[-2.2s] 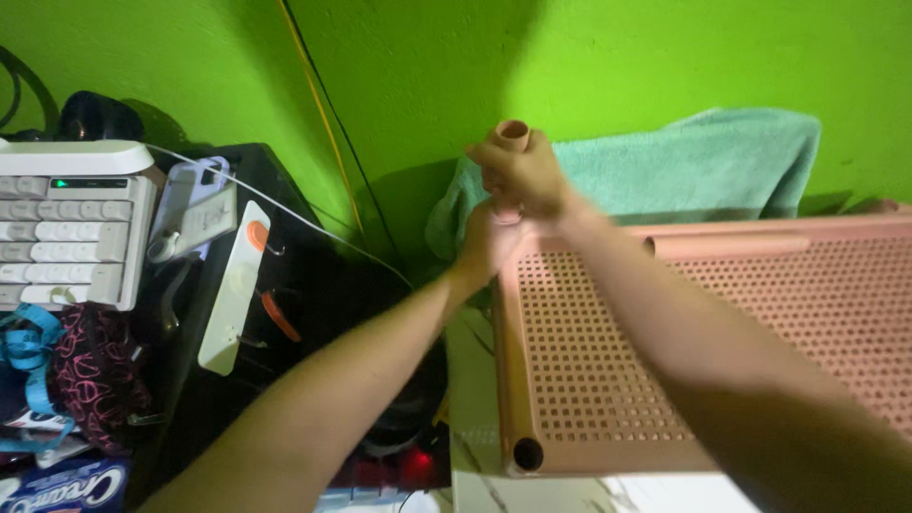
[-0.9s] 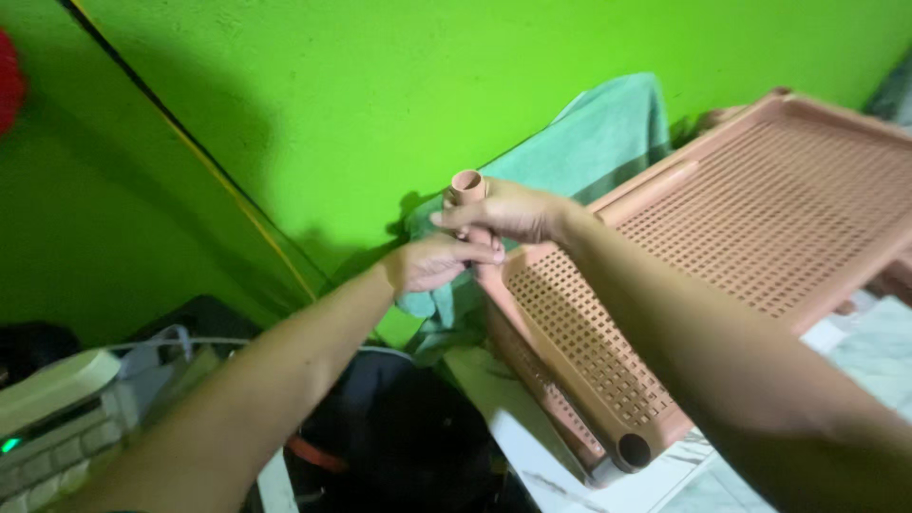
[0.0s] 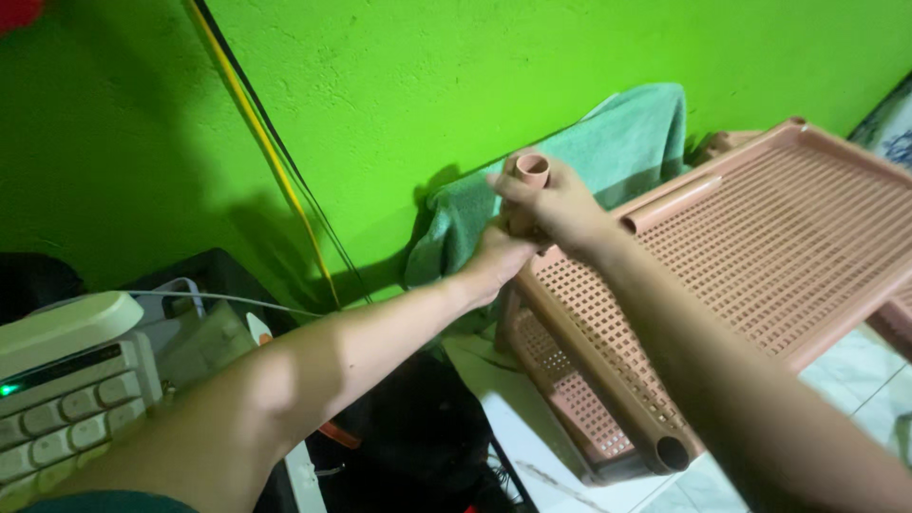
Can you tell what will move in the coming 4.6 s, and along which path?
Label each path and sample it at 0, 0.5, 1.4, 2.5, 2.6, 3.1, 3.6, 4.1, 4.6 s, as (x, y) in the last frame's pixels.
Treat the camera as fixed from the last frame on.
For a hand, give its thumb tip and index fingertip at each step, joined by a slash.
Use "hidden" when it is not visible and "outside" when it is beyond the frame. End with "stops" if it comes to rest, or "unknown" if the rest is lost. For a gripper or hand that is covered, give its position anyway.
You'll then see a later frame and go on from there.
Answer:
pink plastic tube: (527, 200) (525, 200) (538, 216) (539, 225) (540, 215) (537, 213) (540, 215) (530, 214) (550, 198)
left hand: (547, 231)/(543, 224) (558, 241)/(542, 235) (555, 257)/(539, 267) (541, 270)/(541, 263) (547, 261)/(538, 259) (545, 263)/(543, 251) (546, 268)/(542, 255) (533, 269)/(527, 268) (542, 268)/(538, 260)
right hand: (497, 181)/(509, 183) (495, 191)/(512, 189) (513, 219)/(530, 205) (509, 211)/(518, 207) (505, 187)/(522, 190) (507, 210)/(523, 194) (501, 201)/(495, 194) (496, 204)/(512, 211) (525, 192)/(540, 175)

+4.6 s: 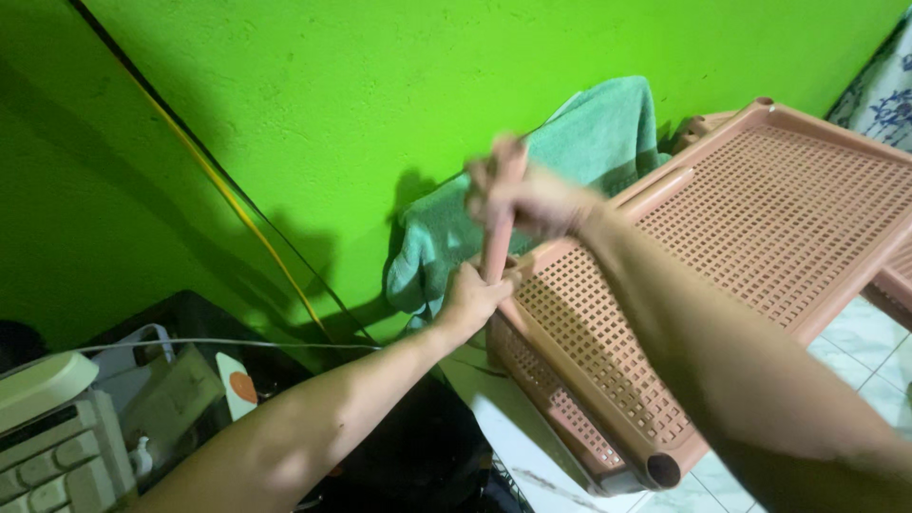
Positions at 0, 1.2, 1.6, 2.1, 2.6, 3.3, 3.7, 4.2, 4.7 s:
pink plastic tube: (502, 211) (790, 223) (748, 223) (719, 230) (871, 191) outside outside outside outside
pink plastic tube: (650, 200) (650, 200) (652, 203) (714, 215) (904, 171) outside outside outside outside
left hand: (515, 277)/(511, 270) (681, 214)/(664, 189) (645, 218)/(642, 196) (714, 208)/(689, 206) (894, 177)/(862, 153) outside outside outside outside
right hand: (477, 207)/(490, 189) (809, 182)/(830, 176) (768, 182)/(788, 172) (734, 181)/(743, 186) (875, 136)/(861, 138) outside outside outside outside

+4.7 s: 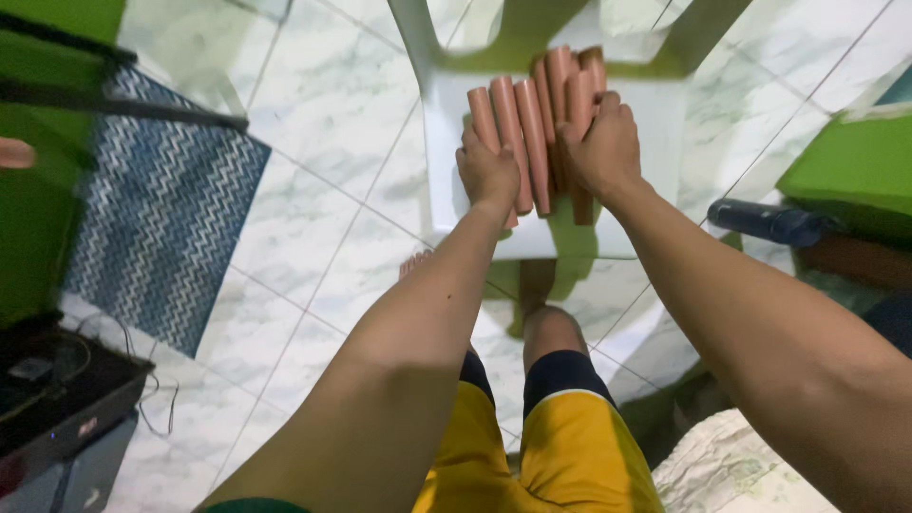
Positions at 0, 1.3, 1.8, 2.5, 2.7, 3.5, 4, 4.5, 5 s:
left hand: (508, 153)/(475, 127) (269, 247)/(260, 207) unknown
right hand: (567, 130)/(601, 103) (381, 179)/(403, 120) unknown

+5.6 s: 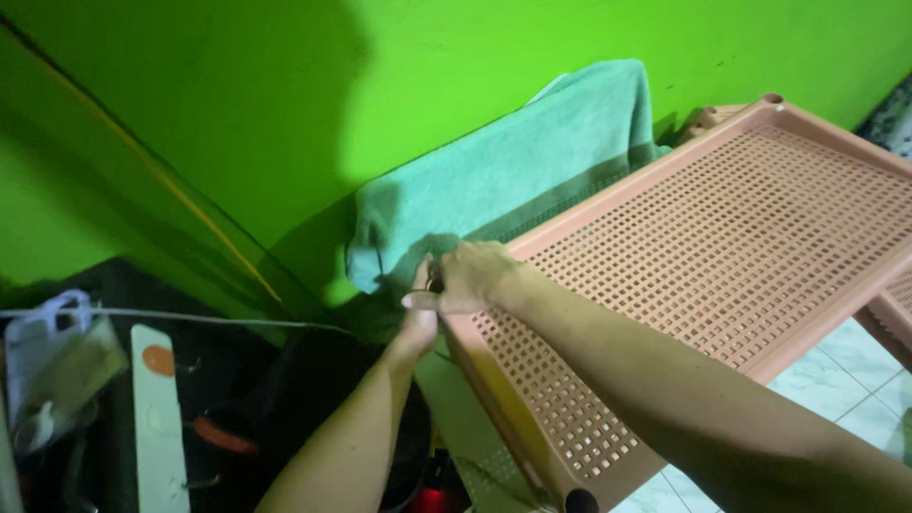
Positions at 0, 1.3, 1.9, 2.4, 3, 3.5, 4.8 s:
pink perforated shelf tray: (691, 278) (696, 293) (701, 293) (738, 326) (829, 301) (801, 310) (754, 305)
left hand: (431, 278)/(431, 257) (436, 274)/(461, 267) (425, 268)/(451, 266) (412, 289)/(409, 281) (534, 461)/(553, 418) (547, 476)/(571, 454) (501, 438)/(517, 446)
right hand: (406, 308)/(468, 294) (420, 304)/(435, 298) (421, 311)/(436, 293) (509, 408)/(498, 353) outside outside outside

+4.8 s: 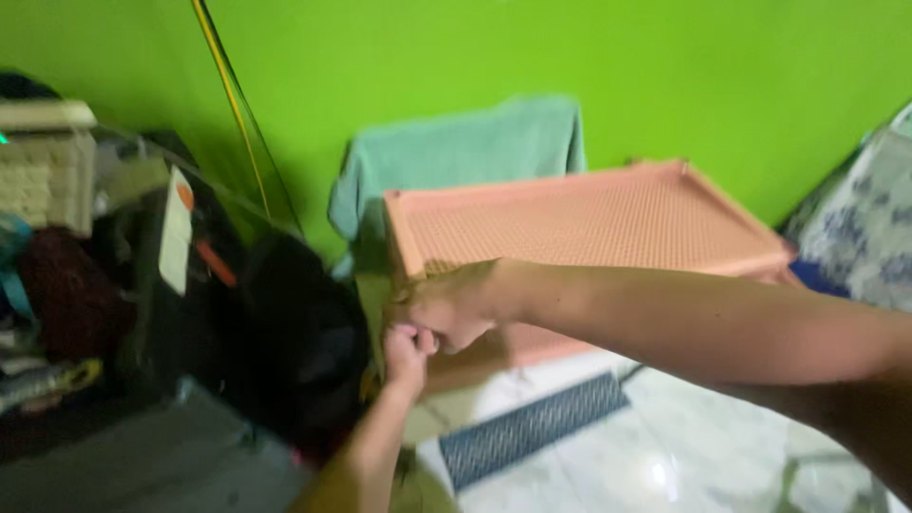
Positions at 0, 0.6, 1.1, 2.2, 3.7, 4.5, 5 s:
pink perforated shelf tray: (584, 239) (589, 233) (589, 233) (603, 244) (590, 201) (573, 237) (572, 239)
left hand: (406, 314)/(416, 322) (417, 191)/(422, 187) (656, 174)/(644, 177) (723, 165)/(696, 174) (796, 196)/(775, 214) (765, 273)/(768, 247) (766, 274)/(771, 251)
right hand: (440, 343)/(404, 325) (510, 271)/(494, 232) (726, 205)/(718, 188) (690, 192)/(685, 178) (809, 208)/(798, 213) (755, 277)/(759, 260) (748, 280)/(741, 265)

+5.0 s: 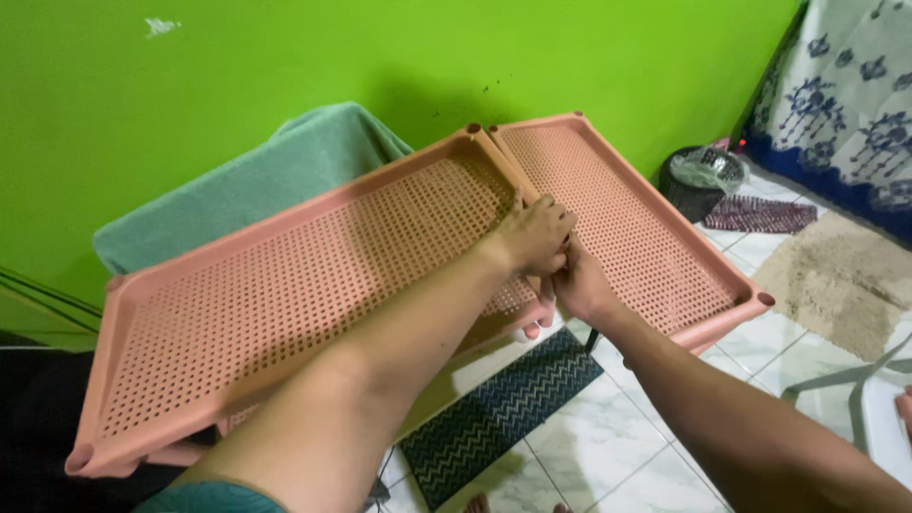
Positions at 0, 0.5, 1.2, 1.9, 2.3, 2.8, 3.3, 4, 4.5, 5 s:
pink perforated shelf tray: (328, 292) (309, 302) (298, 307) (317, 291) (405, 286) (419, 278) (370, 293) (458, 310) (516, 245) (695, 203)
left hand: (561, 258)/(566, 225) (566, 261)/(567, 235) (564, 261)/(557, 240) (567, 261)/(553, 242) (596, 217)/(572, 209) (585, 251)/(567, 237) (593, 237)/(586, 204) (420, 211)/(426, 203) (484, 110)/(476, 117) (629, 154)/(585, 137)
right hand: (552, 267)/(545, 249) (554, 267)/(557, 240) (550, 266)/(551, 264) (541, 261)/(541, 249) (534, 271)/(543, 244) (534, 316)/(558, 283) (520, 255)/(519, 253) (711, 193)/(693, 205) (736, 126)/(679, 141) (835, 174)/(817, 153)

